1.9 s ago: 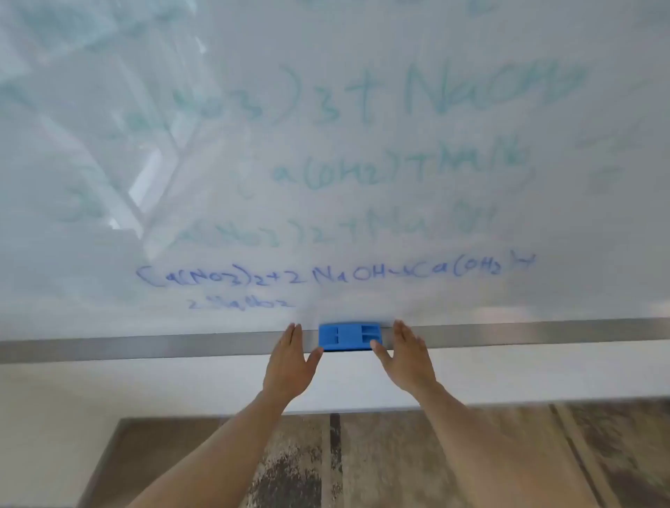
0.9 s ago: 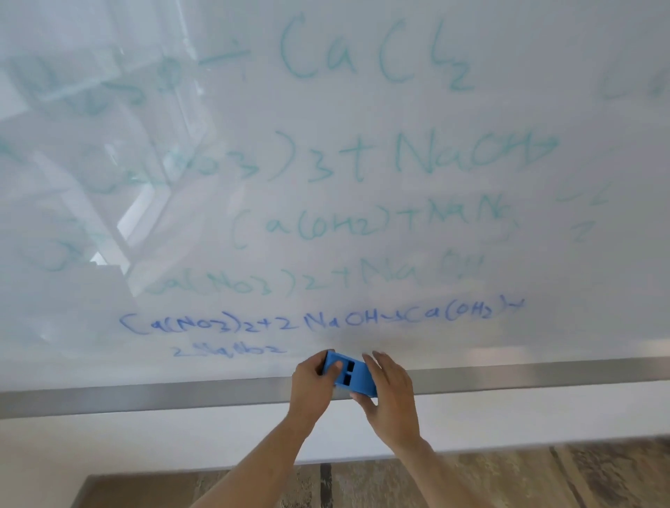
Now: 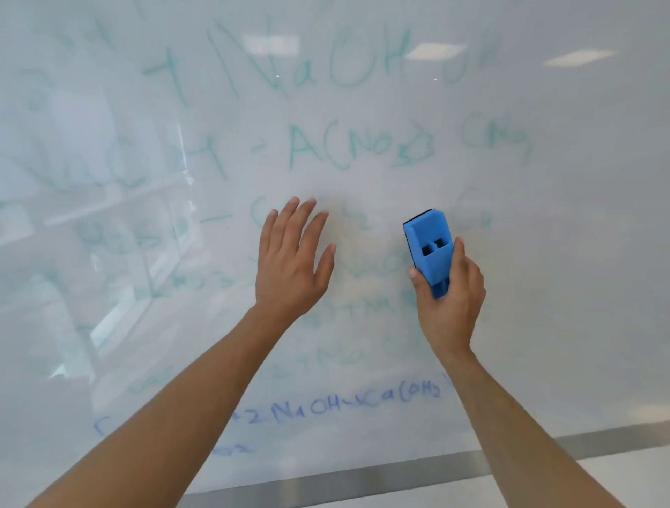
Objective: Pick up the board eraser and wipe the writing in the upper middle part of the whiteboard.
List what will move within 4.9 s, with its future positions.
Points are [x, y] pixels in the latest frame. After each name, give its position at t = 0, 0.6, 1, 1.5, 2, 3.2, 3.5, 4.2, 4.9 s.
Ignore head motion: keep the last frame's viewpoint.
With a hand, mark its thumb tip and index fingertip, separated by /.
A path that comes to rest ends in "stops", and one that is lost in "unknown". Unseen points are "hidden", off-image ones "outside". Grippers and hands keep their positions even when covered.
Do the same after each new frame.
blue board eraser: [431, 251] [386, 254] [527, 211] [425, 212] [517, 158] [382, 181] [549, 151] [551, 136] [314, 166]
left hand: [327, 241]/[318, 214] [313, 223]/[299, 184] [314, 223]/[300, 186] [313, 224]/[299, 186] [314, 224]/[299, 185] [307, 166]/[293, 126] [309, 168]/[293, 126] [307, 169]/[293, 127] [291, 163]/[292, 127]
right hand: [414, 270]/[459, 242] [390, 271]/[411, 240] [500, 219]/[544, 216] [422, 228]/[455, 196] [489, 173]/[541, 160] [384, 201]/[409, 160] [522, 159]/[568, 162] [521, 147]/[573, 140] [317, 189]/[336, 147]

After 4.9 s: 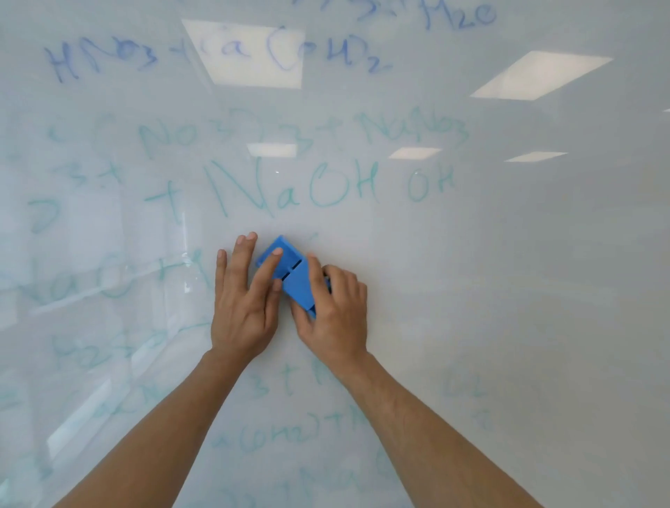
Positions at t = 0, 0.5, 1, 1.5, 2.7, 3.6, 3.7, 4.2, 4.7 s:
blue board eraser: [294, 275] [321, 299] [343, 319] [320, 320] [216, 239] [123, 298] [121, 298] [206, 312] [162, 340]
left hand: [271, 275]/[273, 243] [312, 315]/[295, 279] [345, 343]/[318, 323] [326, 339]/[294, 318] [243, 253]/[202, 260] [150, 305]/[106, 320] [151, 307]/[106, 319] [221, 327]/[182, 321] [176, 357]/[136, 349]
right hand: [297, 296]/[315, 258] [338, 314]/[355, 253] [417, 274]/[432, 244] [418, 275]/[432, 244] [419, 276]/[432, 245] [361, 267]/[372, 237] [308, 271]/[315, 238] [274, 271]/[278, 238] [273, 273]/[278, 239]

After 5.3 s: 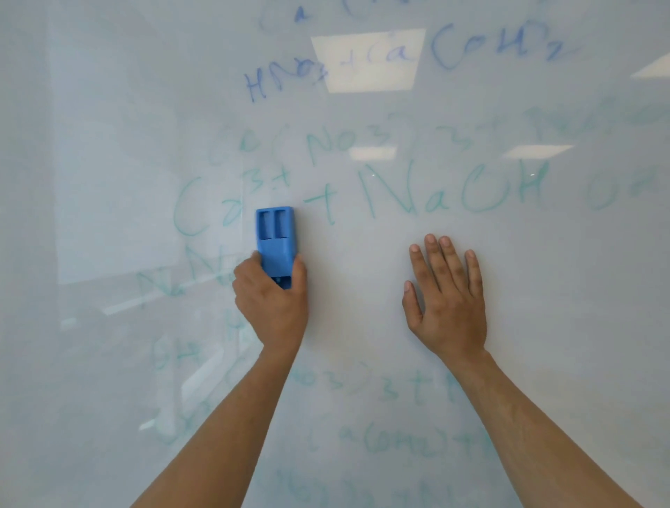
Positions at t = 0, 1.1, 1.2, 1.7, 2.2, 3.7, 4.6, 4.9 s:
blue board eraser: [276, 246] [352, 277] [312, 263] [189, 286] [271, 316] [218, 353] [154, 266] [173, 254]
left hand: [299, 259]/[264, 260] [348, 305]/[322, 276] [316, 292]/[287, 271] [209, 293]/[178, 301] [279, 341]/[247, 320] [219, 377]/[190, 354] [171, 278]/[135, 275] [191, 266]/[158, 264]
right hand: [414, 278]/[422, 243] [415, 278]/[423, 243] [415, 279]/[423, 244] [317, 282]/[317, 249] [308, 282]/[310, 248] stops

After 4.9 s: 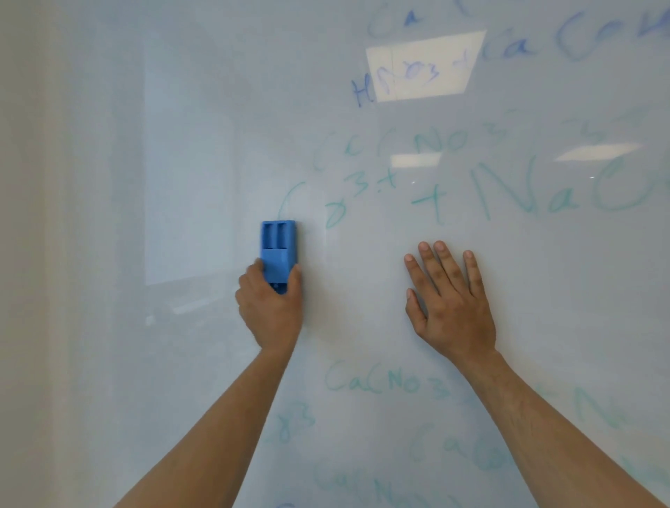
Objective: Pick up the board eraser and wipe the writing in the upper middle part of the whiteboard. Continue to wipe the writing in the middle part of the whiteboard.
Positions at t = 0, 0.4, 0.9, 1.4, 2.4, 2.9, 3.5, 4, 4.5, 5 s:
blue board eraser: [278, 256] [285, 243] [358, 228] [299, 199] [422, 225] [402, 241] [397, 175] [371, 190] [578, 182] [478, 205]
left hand: [296, 267]/[263, 265] [299, 257]/[263, 246] [360, 251]/[331, 223] [318, 212]/[283, 211] [419, 250]/[395, 214] [393, 252]/[367, 205] [364, 239]/[331, 207] [362, 241]/[330, 207] [361, 241]/[327, 207] [435, 248]/[413, 207]
right hand: [415, 285]/[417, 251] [414, 285]/[417, 251] [415, 284]/[416, 251] [414, 286]/[415, 251] [418, 291]/[420, 255] [424, 263]/[428, 231] [412, 206]/[430, 174] [383, 222]/[400, 191] [561, 214]/[617, 192] [479, 239]/[511, 208]

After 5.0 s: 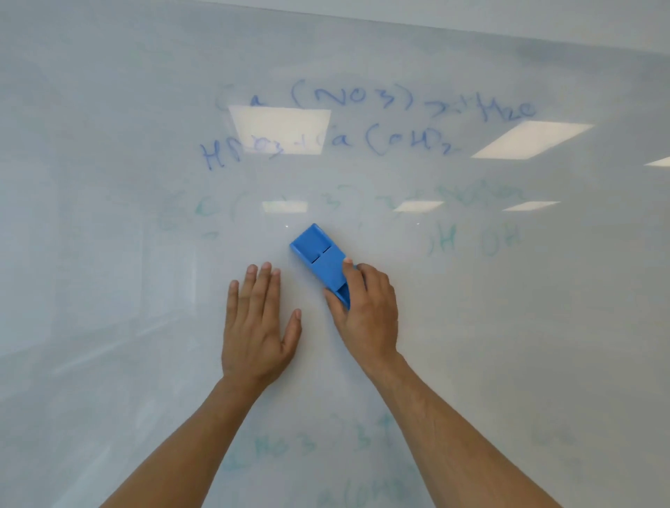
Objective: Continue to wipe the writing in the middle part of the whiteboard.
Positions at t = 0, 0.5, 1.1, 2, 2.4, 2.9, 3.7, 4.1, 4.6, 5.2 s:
blue board eraser: [325, 263] [478, 230] [387, 241] [463, 217] [565, 208] [442, 218] [413, 191] [375, 238] [401, 236] [237, 203]
left hand: [292, 305]/[269, 267] [320, 301]/[297, 264] [320, 303]/[297, 266] [373, 279]/[356, 243] [374, 279]/[357, 243] [373, 280]/[357, 244] [373, 280]/[358, 245] [380, 262]/[374, 219] [398, 257]/[402, 219] [254, 217]/[224, 189]
right hand: [329, 292]/[350, 265] [466, 249]/[497, 236] [395, 271]/[413, 240] [463, 243]/[486, 217] [549, 224]/[581, 217] [449, 244]/[468, 213] [414, 222]/[433, 192] [389, 260]/[387, 226] [434, 245]/[436, 219] [421, 239]/[432, 213]

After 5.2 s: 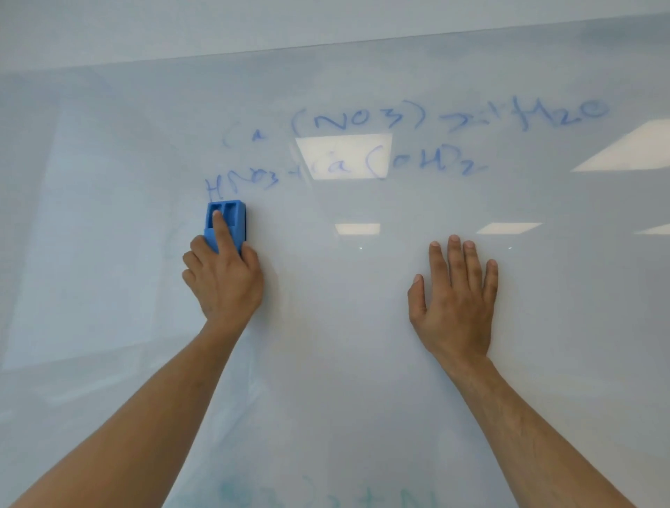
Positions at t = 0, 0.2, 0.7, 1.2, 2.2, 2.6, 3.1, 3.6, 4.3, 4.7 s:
blue board eraser: [225, 234] [313, 230] [290, 218] [236, 260] [256, 258] [164, 228] [264, 263] [244, 254] [237, 176] [364, 150]
left hand: [241, 247]/[214, 220] [321, 253]/[306, 212] [300, 237]/[286, 201] [246, 277]/[229, 243] [253, 280]/[256, 241] [177, 238]/[154, 208] [260, 286]/[266, 247] [235, 262]/[254, 243] [204, 243]/[197, 210] [206, 243]/[197, 212]
right hand: [425, 276]/[444, 244] [427, 277]/[445, 244] [428, 278]/[446, 245] [348, 273]/[366, 242] [333, 282]/[352, 246] [334, 283]/[352, 247] [331, 283]/[351, 248] [258, 273]/[258, 234] [247, 200]/[264, 164] [357, 176]/[394, 149]

